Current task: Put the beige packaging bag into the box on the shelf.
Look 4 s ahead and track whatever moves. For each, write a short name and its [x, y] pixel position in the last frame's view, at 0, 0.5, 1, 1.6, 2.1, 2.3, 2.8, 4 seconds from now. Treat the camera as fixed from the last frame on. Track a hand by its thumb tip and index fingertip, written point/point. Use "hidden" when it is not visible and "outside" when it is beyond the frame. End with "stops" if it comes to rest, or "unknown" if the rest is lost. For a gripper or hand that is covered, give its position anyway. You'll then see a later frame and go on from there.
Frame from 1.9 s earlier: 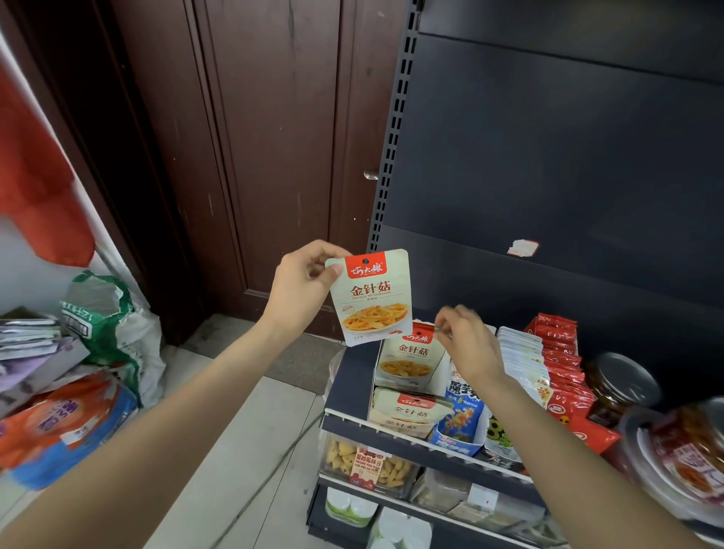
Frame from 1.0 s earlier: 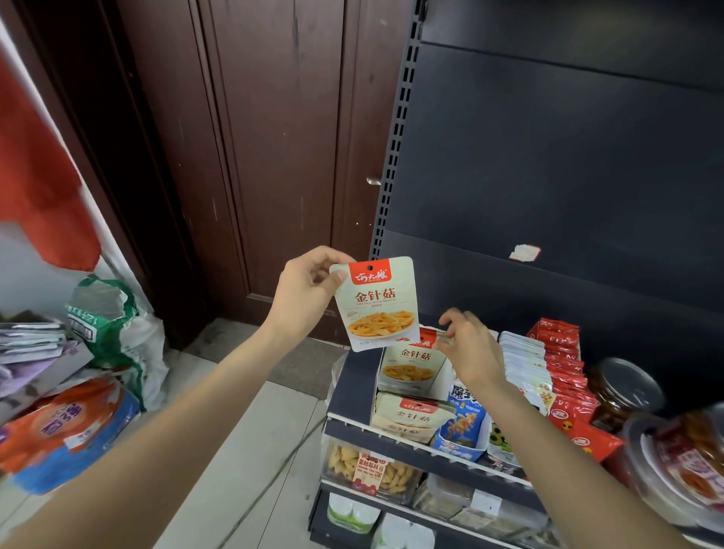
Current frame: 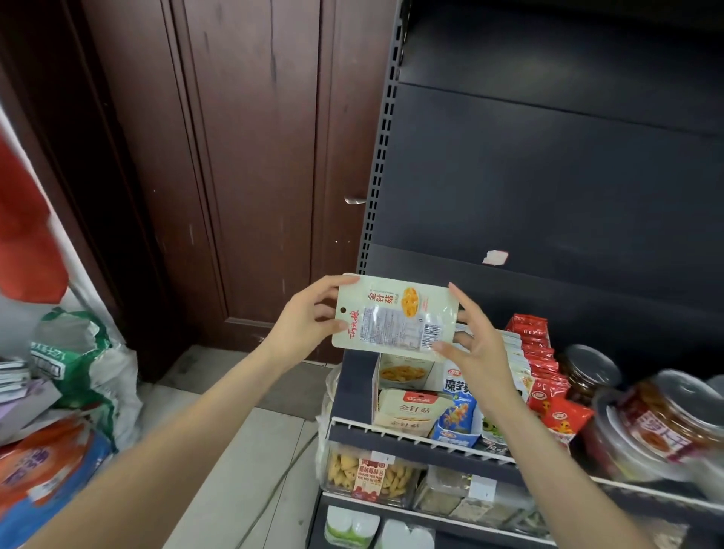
beige enoki mushroom snack packet: [396, 317] [397, 308] [414, 328] [417, 357] [413, 356] [414, 356] hidden [410, 362]
beige enoki mushroom snack packet: hidden hidden hidden hidden [417, 404] [417, 405] [406, 353] [384, 312]
left hand: [345, 324]/[357, 280] [352, 294]/[358, 286] [400, 303]/[403, 300] [398, 355]/[401, 336] [400, 380]/[408, 375] [401, 376]/[409, 374] [379, 323]/[381, 327] [355, 272]/[363, 276]
right hand: [430, 342]/[450, 285] [439, 323]/[434, 314] [436, 349]/[431, 346] [430, 341]/[425, 336] [428, 338]/[427, 331] [428, 338]/[427, 332] [429, 334]/[424, 334] [426, 337]/[419, 329]

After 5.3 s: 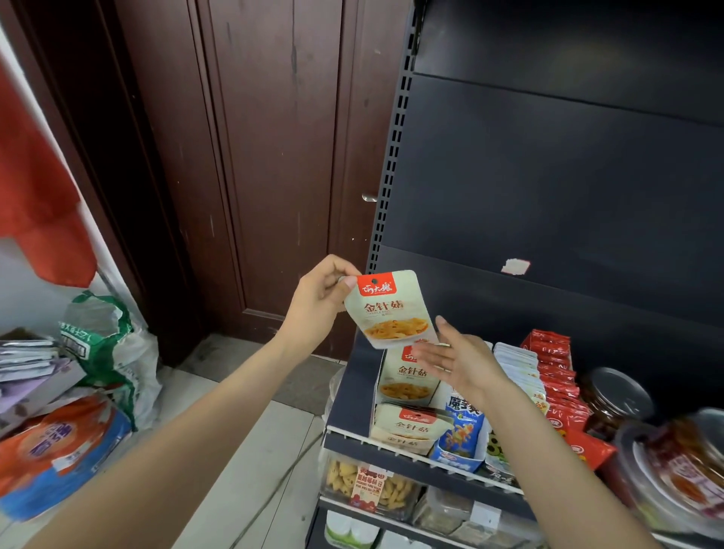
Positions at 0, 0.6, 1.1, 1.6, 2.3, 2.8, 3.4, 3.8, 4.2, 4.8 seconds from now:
beige enoki mushroom snack packet: [389, 309] [380, 322] [380, 325] [393, 311] [416, 358] [410, 375] stops
beige enoki mushroom snack packet: hidden hidden hidden hidden hidden hidden hidden hidden [416, 408] [412, 347]
left hand: [355, 278]/[361, 281] [333, 330]/[339, 280] [328, 330]/[334, 291] [350, 291]/[350, 286] [410, 331]/[419, 327] [404, 346]/[410, 322] [399, 339]/[408, 325] [413, 397]/[417, 387] [413, 391]/[419, 387] [396, 318]/[404, 318]
right hand: [432, 321]/[421, 335] [414, 348]/[433, 287] [425, 341]/[431, 314] [441, 336]/[436, 337] [442, 368]/[440, 338] [436, 351]/[437, 341] [436, 347]/[443, 346] [434, 347]/[443, 346] [434, 347]/[443, 347] [445, 343]/[442, 344]

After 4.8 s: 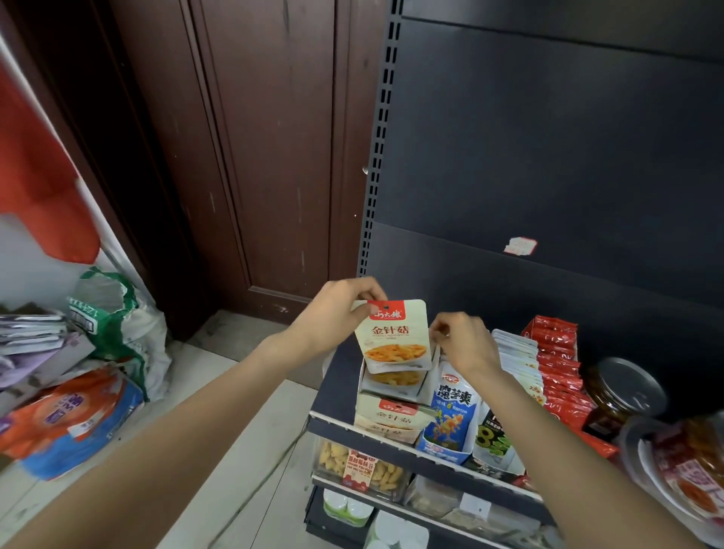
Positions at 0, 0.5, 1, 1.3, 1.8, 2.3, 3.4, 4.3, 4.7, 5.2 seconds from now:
beige enoki mushroom snack packet: [394, 335] [369, 308] [362, 295] [363, 305] [386, 317] [396, 301] [398, 360] [402, 355] stops
beige enoki mushroom snack packet: hidden hidden hidden hidden hidden hidden hidden [395, 409] [397, 400] [394, 355]
left hand: [377, 303]/[386, 303] [337, 279]/[343, 281] [287, 268]/[293, 263] [285, 299]/[300, 266] [302, 308]/[313, 269] [328, 275]/[337, 272] [389, 323]/[403, 301] [396, 378]/[403, 371] [396, 370]/[402, 361] [388, 331]/[392, 327]
right hand: [435, 329]/[432, 330] [427, 328]/[434, 313] [406, 327]/[405, 306] [409, 337]/[422, 294] [437, 359]/[456, 317] [454, 325]/[435, 333] [424, 333]/[429, 330] stops

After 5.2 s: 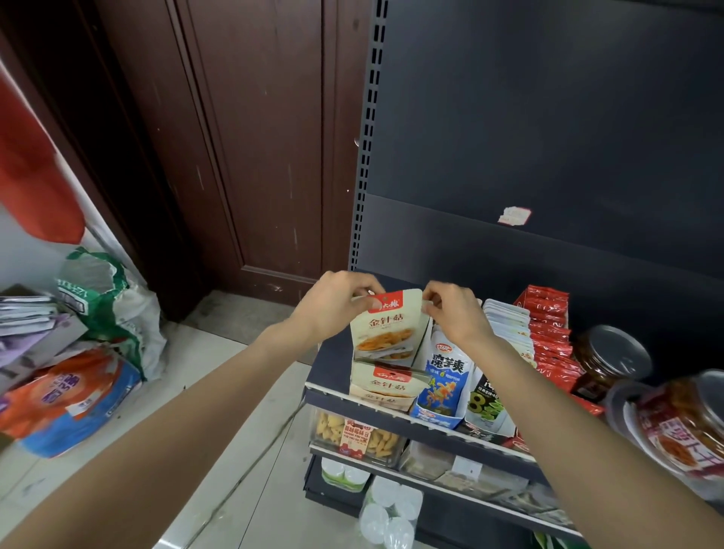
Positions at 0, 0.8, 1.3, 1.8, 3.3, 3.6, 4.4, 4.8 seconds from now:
beige enoki mushroom snack packet: [388, 325] [331, 268] [281, 285] [303, 281] [390, 324] [386, 329] [367, 342] [367, 342]
left hand: [381, 301]/[386, 297] [295, 239]/[311, 220] [282, 278]/[294, 213] [293, 257]/[312, 236] [382, 322]/[397, 290] [396, 333]/[401, 294] [367, 331]/[389, 292] [370, 336]/[389, 294]
right hand: [422, 305]/[421, 301] [413, 288]/[421, 266] [392, 316]/[429, 247] [418, 292]/[417, 286] [423, 301]/[423, 299] [432, 313]/[440, 298] [404, 361]/[393, 349] [404, 357]/[399, 356]

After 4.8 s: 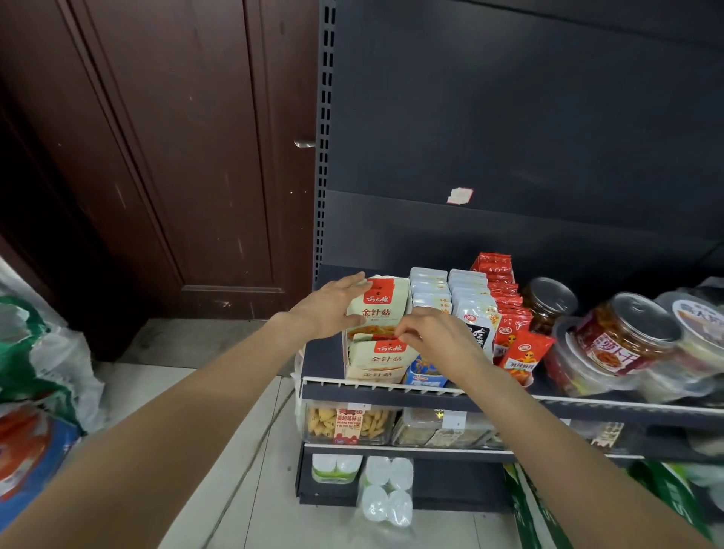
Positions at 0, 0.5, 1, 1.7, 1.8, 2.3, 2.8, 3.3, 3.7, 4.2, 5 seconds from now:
beige enoki mushroom snack packet: [382, 354] [415, 289] [410, 288] [422, 277] [421, 276] [411, 279] [382, 314] [376, 311] stops
beige enoki mushroom snack packet: hidden hidden hidden hidden hidden hidden hidden hidden hidden [379, 355] [405, 288]
left hand: [362, 318]/[370, 278] [356, 282]/[369, 273] [356, 264]/[364, 263] [364, 293]/[368, 233] [362, 289]/[373, 246] [342, 275]/[347, 272] [345, 296]/[354, 282] [347, 291]/[357, 279] [356, 302]/[354, 280] [359, 308]/[355, 294] [358, 282]/[365, 284]
right hand: [401, 328]/[394, 329] [462, 271]/[454, 273] [477, 257]/[456, 283] [470, 292]/[478, 243] [489, 283]/[477, 246] [449, 268]/[445, 270] [400, 293]/[390, 290] [394, 282]/[394, 280] [396, 298]/[391, 291] [393, 340]/[387, 335] [455, 287]/[452, 273]

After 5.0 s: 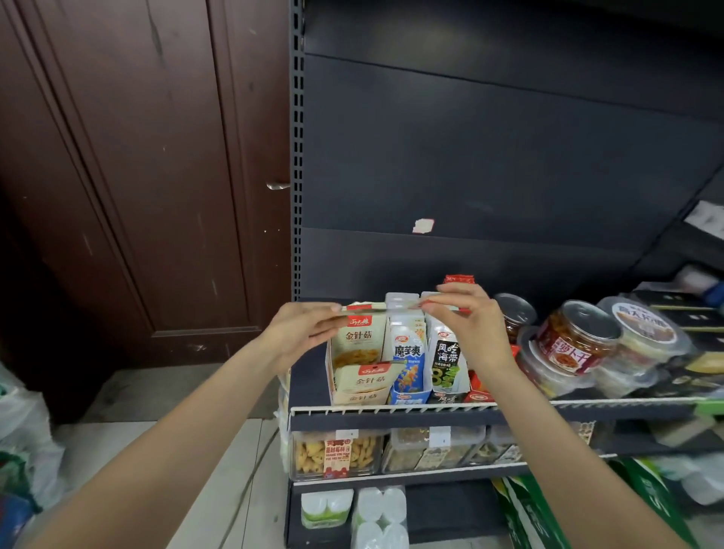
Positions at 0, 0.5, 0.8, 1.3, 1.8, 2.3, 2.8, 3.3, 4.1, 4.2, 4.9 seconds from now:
beige enoki mushroom snack packet: [382, 310] [377, 300] [372, 301] [368, 297] [357, 313] [353, 309] [355, 317] [355, 337] stops
beige enoki mushroom snack packet: hidden hidden hidden hidden hidden hidden hidden [364, 377] [382, 302] [385, 297] [373, 311]
left hand: [339, 309]/[345, 310] [340, 321]/[336, 260] [334, 324]/[330, 259] [326, 313]/[333, 305] [331, 300]/[334, 300] [327, 297]/[336, 299] [337, 320]/[334, 307] [336, 329]/[336, 321] [344, 306]/[350, 312] [343, 309]/[350, 297] [336, 327]/[338, 271]
right hand: [426, 305]/[422, 293] [423, 330]/[428, 281] [428, 328]/[426, 281] [419, 297]/[413, 292] [379, 310]/[372, 306] [362, 320]/[357, 308] [369, 316]/[366, 306] [377, 363]/[370, 362] [418, 296]/[416, 288] [427, 300]/[424, 285] [431, 303]/[416, 275]

